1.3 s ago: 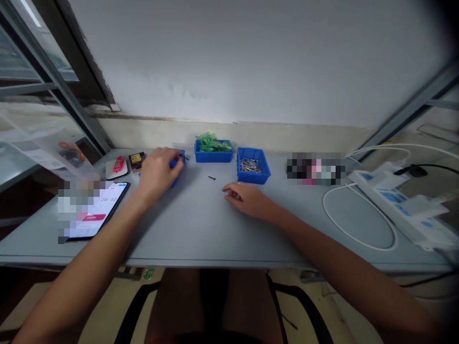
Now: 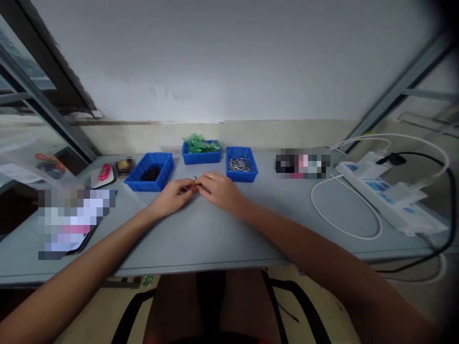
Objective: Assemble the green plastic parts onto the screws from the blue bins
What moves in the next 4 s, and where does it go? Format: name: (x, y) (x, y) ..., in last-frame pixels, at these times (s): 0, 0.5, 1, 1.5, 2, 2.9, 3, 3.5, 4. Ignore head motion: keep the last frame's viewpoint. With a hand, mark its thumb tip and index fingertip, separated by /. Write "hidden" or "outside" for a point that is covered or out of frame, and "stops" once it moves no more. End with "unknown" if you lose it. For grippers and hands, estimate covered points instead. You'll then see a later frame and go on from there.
left hand: (199, 188)/(201, 192) (199, 187)/(197, 195) (198, 194)/(197, 201) (195, 190)/(195, 197) (198, 197)/(195, 201) (194, 184)/(195, 187) (194, 185)/(195, 188) (194, 183)/(194, 185) (195, 184)/(197, 181)
right hand: (199, 186)/(196, 186) (198, 187)/(194, 181) (197, 194)/(193, 192) (203, 198)/(195, 193) (203, 194)/(195, 192) (201, 186)/(204, 186) (201, 186)/(203, 187) (203, 185)/(202, 185) (198, 188)/(201, 189)

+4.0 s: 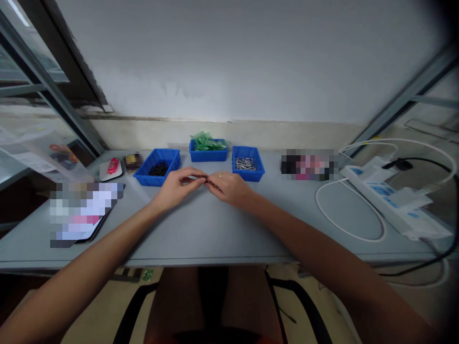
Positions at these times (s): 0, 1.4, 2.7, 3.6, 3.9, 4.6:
blue plastic bin: (158, 166) (158, 166) (158, 166) (158, 166) (159, 167) (174, 166)
bunch of black screws: (158, 169) (158, 169) (158, 169) (158, 169) (158, 170) (174, 168)
left hand: (205, 180)/(207, 178) (205, 184)/(206, 183) (200, 185)/(202, 185) (139, 160)/(128, 162) (149, 164)/(139, 172) (168, 162)/(164, 168)
right hand: (207, 185)/(209, 186) (213, 184)/(206, 183) (210, 183)/(208, 182) (212, 183)/(207, 179) (212, 183)/(211, 186) (209, 180)/(207, 168)

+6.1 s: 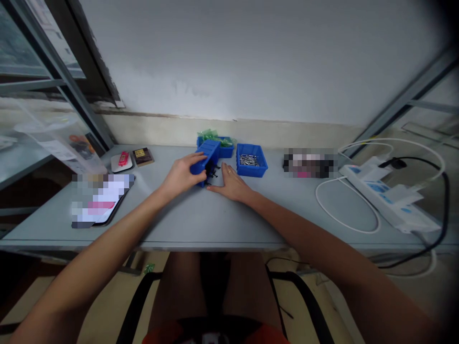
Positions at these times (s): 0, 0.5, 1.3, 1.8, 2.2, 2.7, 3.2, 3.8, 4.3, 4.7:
blue plastic bin: (206, 161) (205, 155) (179, 143) (178, 154) (177, 158) (174, 160) stops
blue plastic bin: (251, 160) (251, 160) (251, 160) (249, 160) (252, 160) (242, 158) (240, 155) (242, 157) (242, 159) (244, 162)
bunch of silver screws: (249, 161) (249, 161) (249, 161) (245, 160) (249, 160) (240, 161) (227, 164) (227, 166) (227, 168) (230, 171)
left hand: (205, 172)/(208, 158) (205, 171)/(210, 160) (170, 144)/(169, 134) (171, 152)/(166, 144) (168, 155)/(164, 152) (214, 196)/(217, 166) (217, 194)/(209, 166) stops
right hand: (206, 189)/(221, 163) (209, 189)/(223, 172) (213, 185)/(224, 169) (246, 155)/(247, 151) (261, 161)/(262, 157) (249, 152)/(247, 146) (233, 160)/(242, 150) (236, 159)/(242, 151) (239, 162)/(242, 153) (244, 169)/(244, 157)

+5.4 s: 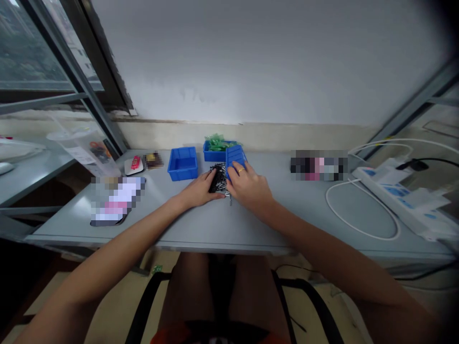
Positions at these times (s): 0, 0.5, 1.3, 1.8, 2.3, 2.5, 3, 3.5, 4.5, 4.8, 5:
blue plastic bin: (237, 162) (234, 163) (238, 151) (268, 145) (260, 155) (260, 159) (256, 163) stops
bunch of silver screws: (223, 181) (222, 188) (234, 181) (234, 181) (234, 181) (234, 181) (234, 181) (234, 181) (230, 179) stops
left hand: (225, 197)/(218, 168) (227, 206)/(222, 169) stops
right hand: (231, 178)/(230, 171) (227, 184)/(221, 176) (236, 169)/(231, 161) (283, 141)/(286, 138) (280, 152)/(275, 154) (277, 160)/(275, 158) (269, 160)/(270, 159) (231, 156)/(226, 153) (215, 178)/(213, 167) (213, 183)/(226, 162) (213, 182)/(220, 171)

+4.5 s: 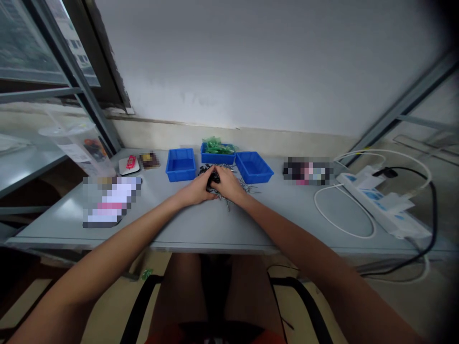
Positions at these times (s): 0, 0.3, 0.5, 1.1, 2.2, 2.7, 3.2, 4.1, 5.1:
left hand: (217, 196)/(215, 165) (215, 194)/(208, 166) (215, 194)/(209, 168) (215, 194)/(210, 169) (213, 190)/(211, 172) (215, 191)/(215, 173) (225, 201)/(229, 191) (223, 201)/(220, 171) (204, 182)/(203, 181)
right hand: (213, 181)/(211, 170) (211, 185)/(224, 165) (212, 184)/(218, 173) (219, 189)/(213, 167) (241, 196)/(240, 197) (226, 177)/(220, 173) (214, 178)/(194, 169) (248, 202)/(249, 184) (221, 192)/(227, 178)

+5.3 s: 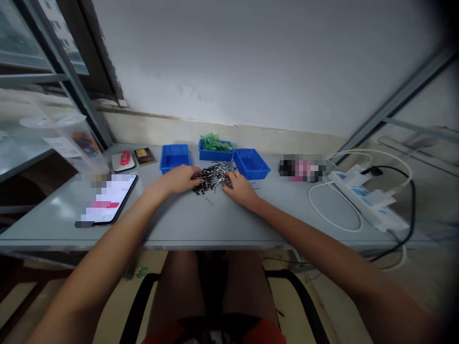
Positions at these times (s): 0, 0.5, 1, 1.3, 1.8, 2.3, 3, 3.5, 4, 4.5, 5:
bunch of green plastic parts: (215, 143) (215, 143) (215, 143) (215, 143) (215, 143) (215, 143) (215, 143) (214, 144) (214, 141) (218, 155) (222, 167)
left hand: (203, 182)/(201, 180) (200, 179)/(200, 176) (198, 181)/(191, 186) (199, 194)/(196, 184) (207, 188)/(204, 182) (208, 201)/(210, 176) (211, 181)/(210, 171) (193, 163)/(185, 174) (188, 153)/(187, 165) (193, 159)/(190, 149) (215, 178)/(213, 168)
right hand: (223, 184)/(224, 177) (227, 175)/(226, 173) (204, 167)/(202, 168) (210, 167)/(204, 161) (252, 172)/(245, 171) (233, 200)/(228, 189) (247, 185)/(245, 174) (228, 157)/(224, 154) (225, 151)/(223, 151) (238, 148)/(233, 151) (239, 150)/(231, 146)

